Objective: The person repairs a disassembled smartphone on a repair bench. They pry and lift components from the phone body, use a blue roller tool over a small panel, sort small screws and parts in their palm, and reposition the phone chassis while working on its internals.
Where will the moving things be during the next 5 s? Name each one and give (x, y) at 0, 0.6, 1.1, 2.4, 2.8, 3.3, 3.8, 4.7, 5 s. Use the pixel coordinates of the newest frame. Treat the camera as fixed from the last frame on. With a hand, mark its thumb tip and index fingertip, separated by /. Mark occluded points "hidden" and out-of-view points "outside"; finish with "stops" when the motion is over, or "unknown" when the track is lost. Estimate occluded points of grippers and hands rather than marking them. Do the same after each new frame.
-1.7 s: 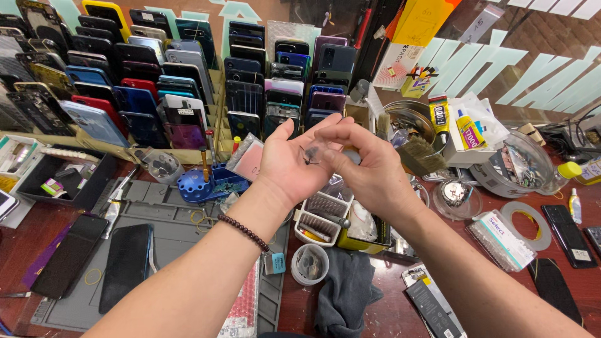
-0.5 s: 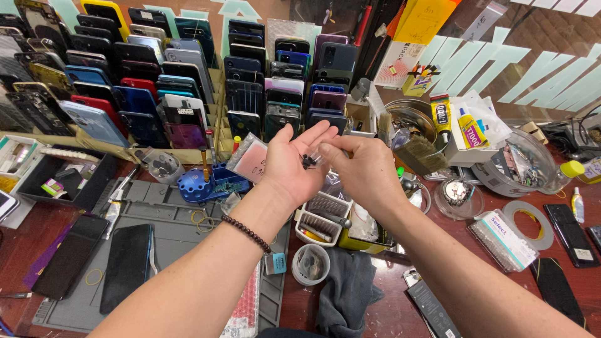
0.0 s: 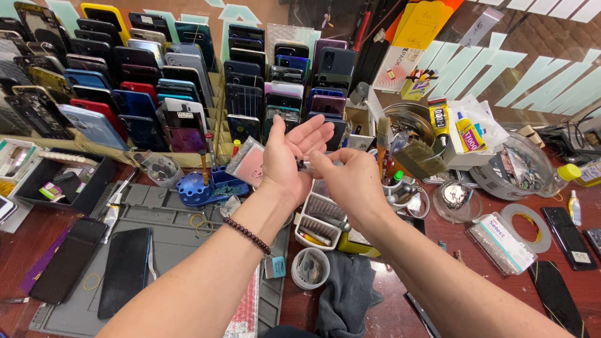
small clear plastic bag of screws: (304, 165) (293, 169) (292, 171) (290, 172) (299, 170) (297, 169) (299, 169) (294, 176) (292, 178)
small round gold piece: hidden hidden hidden hidden hidden hidden (306, 164) (297, 170) (294, 172)
left hand: (277, 117)/(324, 117) (245, 117)/(303, 120) (245, 111)/(302, 113) (286, 129)/(294, 117) (296, 166)/(304, 140) (303, 180)/(295, 158) (308, 178)/(307, 163) (303, 182)/(296, 171) (301, 178)/(293, 170)
right hand: (315, 153)/(317, 165) (305, 161)/(303, 169) (299, 160)/(301, 171) (299, 162)/(290, 173) (306, 156)/(298, 164) (319, 149)/(312, 143) (300, 173)/(300, 156) (294, 176)/(307, 166) (290, 176)/(299, 169)

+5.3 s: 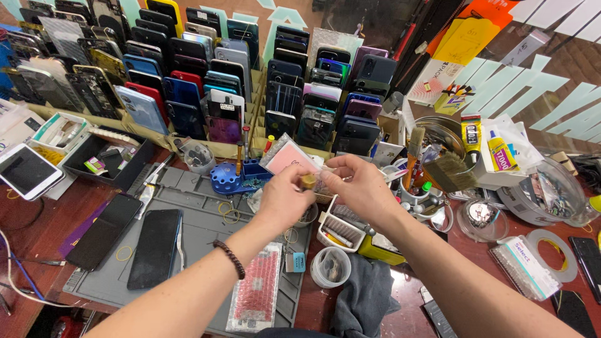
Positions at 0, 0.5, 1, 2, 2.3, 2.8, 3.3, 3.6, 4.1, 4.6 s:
small clear plastic bag of screws: (321, 179) (320, 184) (319, 185) (313, 184) (331, 185) (385, 206) (492, 241) (546, 256) outside outside
small round gold piece: (307, 180) (240, 200) (280, 207) (280, 207) (280, 207) (280, 207) (280, 207) hidden hidden hidden
left hand: (313, 193)/(310, 176) (246, 207)/(240, 195) (227, 204)/(226, 203) (275, 199)/(274, 201) (327, 171)/(328, 173) (385, 189)/(383, 193) (489, 220)/(485, 222) (544, 234)/(539, 235) outside outside
right hand: (324, 175)/(327, 169) (331, 183)/(328, 183) (329, 184)/(326, 187) (321, 179)/(317, 183) (334, 167)/(327, 172) (392, 191)/(384, 191) (504, 222)/(491, 219) (565, 238)/(548, 234) outside outside

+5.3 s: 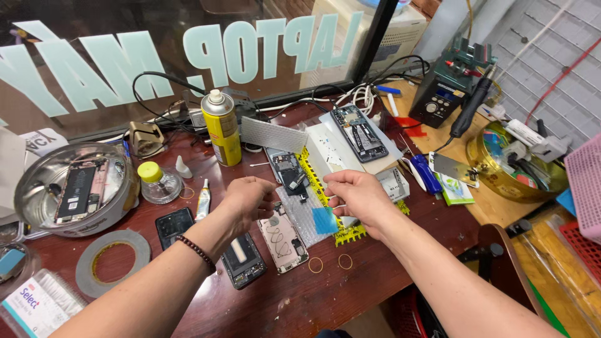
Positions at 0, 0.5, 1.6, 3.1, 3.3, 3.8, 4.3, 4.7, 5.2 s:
small clear plastic bag of screws: (322, 191) (302, 180) hidden hidden hidden (323, 144) (350, 137) (351, 130) (369, 138)
rose-gold phone chassis: (282, 237) (278, 237) (347, 119) (346, 124) (354, 121) (277, 155) (275, 225) (285, 234) (335, 225)
left hand: (274, 186)/(272, 191) (255, 233)/(253, 233) (304, 120)/(298, 124) (277, 138)/(275, 141) (282, 132)/(280, 136) (216, 166)/(216, 168) (231, 233)/(232, 234) (243, 243)/(239, 250) (276, 202)/(272, 204)
right hand: (330, 185)/(324, 181) (308, 174)/(299, 174) (332, 142)/(317, 138) (329, 149)/(315, 143) (329, 150)/(315, 143) (333, 138)/(319, 130) (354, 131)/(342, 124) (358, 124)/(347, 119) (371, 135)/(364, 131)

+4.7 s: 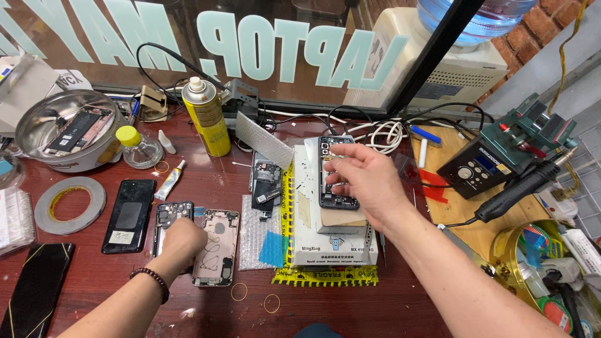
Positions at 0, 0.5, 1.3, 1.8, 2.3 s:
small clear plastic bag of screws: (330, 166) (361, 181) (334, 160) (336, 158) (342, 165)
rose-gold phone chassis: (216, 247) (238, 266) stops
left hand: (199, 235)/(196, 240) (239, 210)/(237, 209) (324, 165)/(318, 162) (324, 166)/(321, 161) (331, 174)/(331, 168)
right hand: (337, 163)/(332, 152) (364, 179)/(360, 171) (344, 167)/(348, 155) (350, 160)/(349, 154) (354, 172)/(354, 165)

